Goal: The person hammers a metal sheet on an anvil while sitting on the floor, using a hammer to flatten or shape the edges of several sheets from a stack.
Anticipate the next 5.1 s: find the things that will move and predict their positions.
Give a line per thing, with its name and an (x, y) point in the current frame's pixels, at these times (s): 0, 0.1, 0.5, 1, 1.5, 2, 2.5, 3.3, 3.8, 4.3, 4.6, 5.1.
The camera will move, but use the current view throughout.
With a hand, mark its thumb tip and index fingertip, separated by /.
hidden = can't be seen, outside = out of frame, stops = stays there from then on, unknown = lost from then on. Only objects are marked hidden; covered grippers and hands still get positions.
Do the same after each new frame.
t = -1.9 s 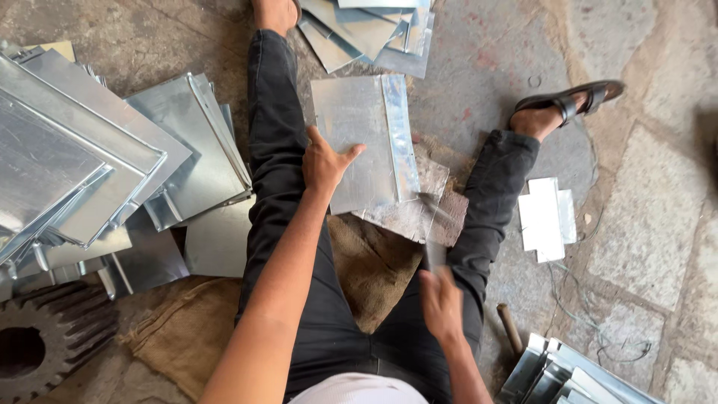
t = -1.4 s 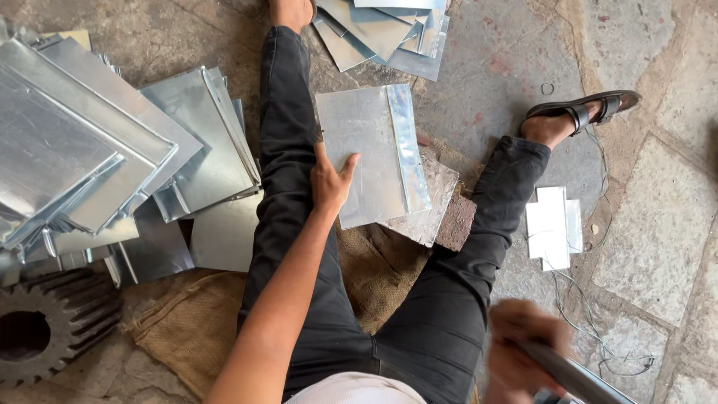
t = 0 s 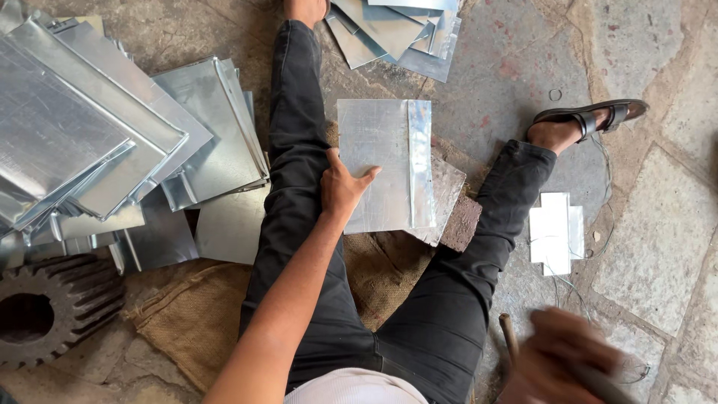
steel hammer: (611, 391) (619, 378) (650, 326) (506, 240) (470, 238) (444, 244) (467, 272) (451, 257) (445, 271) outside (475, 238) (434, 247)
right hand: (556, 357)/(528, 334) (481, 316)/(467, 306) (593, 335)/(552, 327) (497, 298)/(474, 309) (474, 286)/(459, 301) (451, 280)/(441, 299) (458, 306)/(452, 304) (459, 301)/(445, 319) (452, 311)/(435, 326) (551, 374)/(532, 340) (472, 279)/(449, 299) (443, 283)/(443, 297)

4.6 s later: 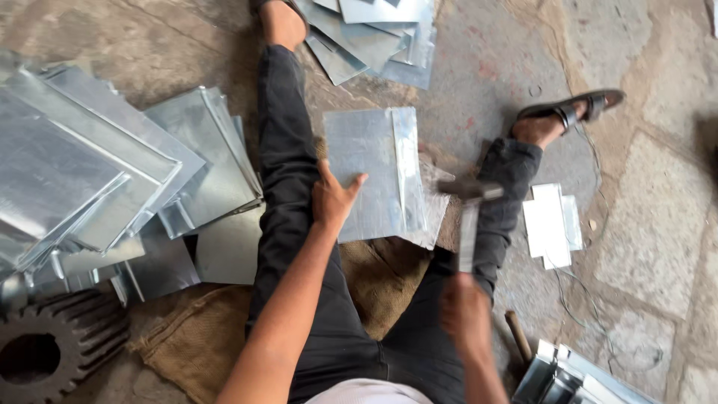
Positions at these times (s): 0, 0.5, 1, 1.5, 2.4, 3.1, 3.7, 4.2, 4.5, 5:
galvanized metal sheet with folded seam: (375, 174) (373, 170) (375, 172) (375, 175) (372, 178) (386, 209) (383, 201) (382, 200) (385, 204) (378, 211)
steel hammer: (468, 232) (430, 245) (466, 261) (459, 265) (455, 273) (472, 257) (465, 236) (464, 229) (510, 227) (483, 237)
left hand: (365, 171)/(325, 155) (366, 175)/(331, 164) (365, 174)/(331, 163) (364, 175)/(331, 162) (360, 174)/(326, 162) (370, 204)/(334, 170) (410, 179)/(415, 153) (411, 177)/(414, 150) (412, 181)/(416, 154) (407, 192)/(414, 165)
right hand: (469, 273)/(449, 295) (441, 280)/(443, 293) (459, 285)/(448, 292) (454, 290)/(445, 297) (464, 302)/(456, 316) (473, 287)/(457, 301) (463, 259)/(450, 264) (469, 251)/(452, 263) (495, 250)/(474, 260) (483, 256)/(470, 273)

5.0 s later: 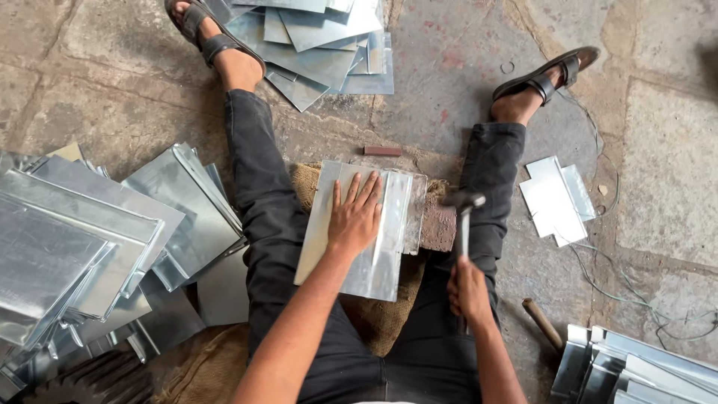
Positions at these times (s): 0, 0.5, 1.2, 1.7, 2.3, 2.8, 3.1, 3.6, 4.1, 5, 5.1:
galvanized metal sheet with folded seam: (355, 230) (350, 217) (348, 192) (349, 198) (340, 197) (337, 200) (337, 195) (333, 192) (334, 197) stops
steel hammer: (462, 236) (456, 241) (454, 232) (453, 241) (609, 258) (440, 223) (640, 302) (514, 206) (474, 217) (569, 235) (460, 218)
left hand: (379, 205)/(380, 178) (383, 201)/(404, 191) (299, 191)/(266, 180) (307, 197)/(285, 192) (310, 195)/(281, 191) (303, 193)/(277, 189) (307, 197)/(280, 194) stops
right hand: (466, 255)/(457, 275) (458, 260)/(450, 278) (454, 259)/(447, 258) (444, 267)/(447, 285) (552, 303)/(519, 292) (447, 258)/(442, 263) (595, 310)/(561, 284) (496, 293)/(491, 277) (477, 263)/(467, 272) (524, 268)/(487, 261) (457, 248)/(446, 255)

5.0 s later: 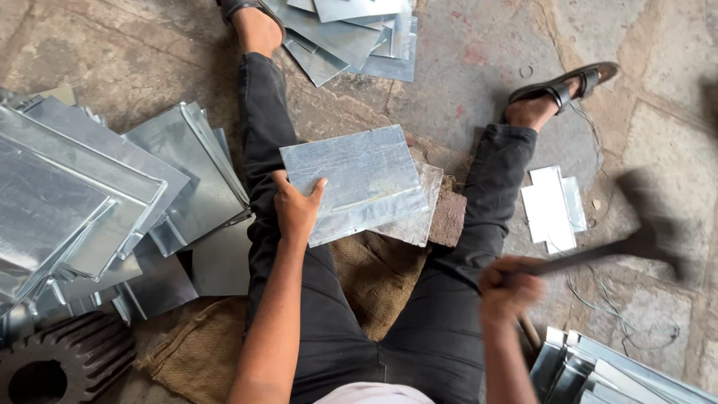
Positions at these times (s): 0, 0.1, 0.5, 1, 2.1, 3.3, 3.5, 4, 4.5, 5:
steel hammer: (595, 254) (481, 222) (550, 233) (662, 280) (499, 221) (519, 217) (559, 234) (547, 245) (431, 230) (442, 226)
right hand: (544, 280)/(507, 268) (476, 252)/(461, 257) (503, 266)/(484, 270) (631, 321)/(587, 293) (491, 269)/(476, 284) (509, 264)/(489, 273) (511, 265)/(490, 269) (539, 298)/(502, 293) (442, 263)/(438, 274) (447, 259)/(452, 270)

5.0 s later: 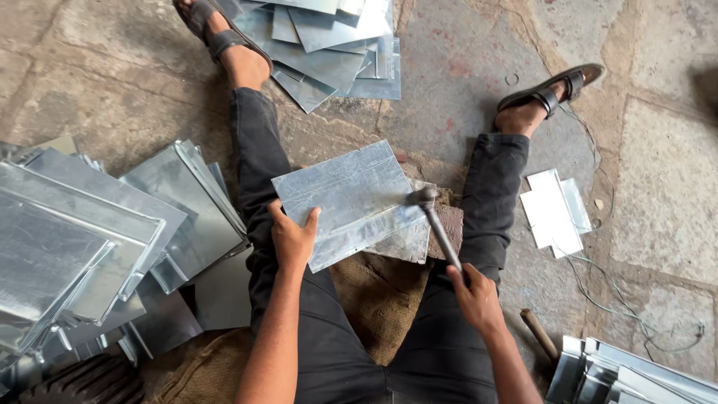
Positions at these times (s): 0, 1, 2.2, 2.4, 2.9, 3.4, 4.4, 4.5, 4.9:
galvanized metal sheet with folded seam: (348, 203) (354, 197) (389, 241) (393, 232) (381, 222) (404, 193) (388, 223) stops
steel hammer: (442, 237) (465, 254) (455, 251) (461, 247) (455, 252) (456, 249) (603, 282) (641, 325) (477, 195)
left hand: (319, 210)/(287, 202) (269, 196)/(290, 197) (320, 275)/(353, 272) (306, 245)/(358, 258) (346, 234)/(348, 229) (355, 235)/(371, 215) (383, 195)/(368, 168) stops
right hand: (450, 270)/(458, 280) (473, 278)/(456, 297) (463, 273)/(444, 289) (464, 271)/(445, 288) (461, 272)/(442, 289) (464, 273)/(444, 283) (539, 320)/(523, 310) (543, 315)/(544, 288) (469, 249)/(462, 256)

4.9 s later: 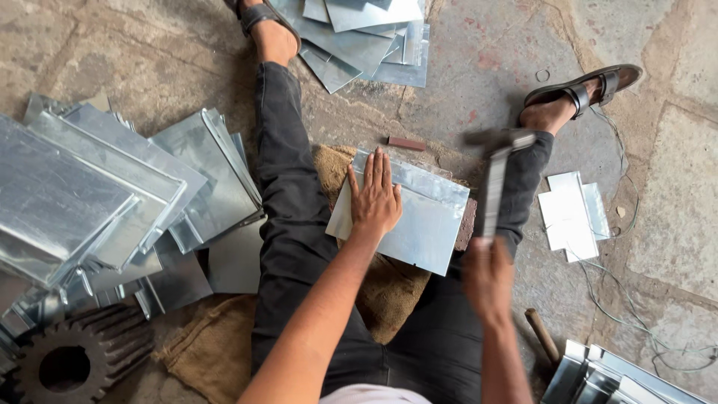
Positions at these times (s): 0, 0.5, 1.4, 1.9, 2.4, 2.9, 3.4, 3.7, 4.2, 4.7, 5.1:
steel hammer: (495, 191) (430, 199) (450, 199) (446, 210) (482, 239) (581, 236) (499, 191) (498, 230) (626, 257) (511, 195) (462, 203)
left hand: (397, 182)/(384, 153) (395, 184)/(381, 153) (398, 185)/(385, 155) (399, 188)/(386, 158) (387, 191)/(366, 164) (369, 199)/(343, 188) (364, 196)/(339, 177) (364, 200)/(342, 180) (367, 192)/(349, 171) (368, 191)/(351, 167) (360, 187)/(343, 165)
right hand: (480, 245)/(472, 251) (451, 227)/(451, 235) (466, 231)/(467, 236) (466, 240)/(464, 248) (477, 273)/(475, 287) (528, 290)/(505, 280) (492, 254)/(481, 266) (479, 272)/(469, 267) (544, 296)/(521, 279) (495, 259)/(476, 265) (469, 253)/(463, 265)

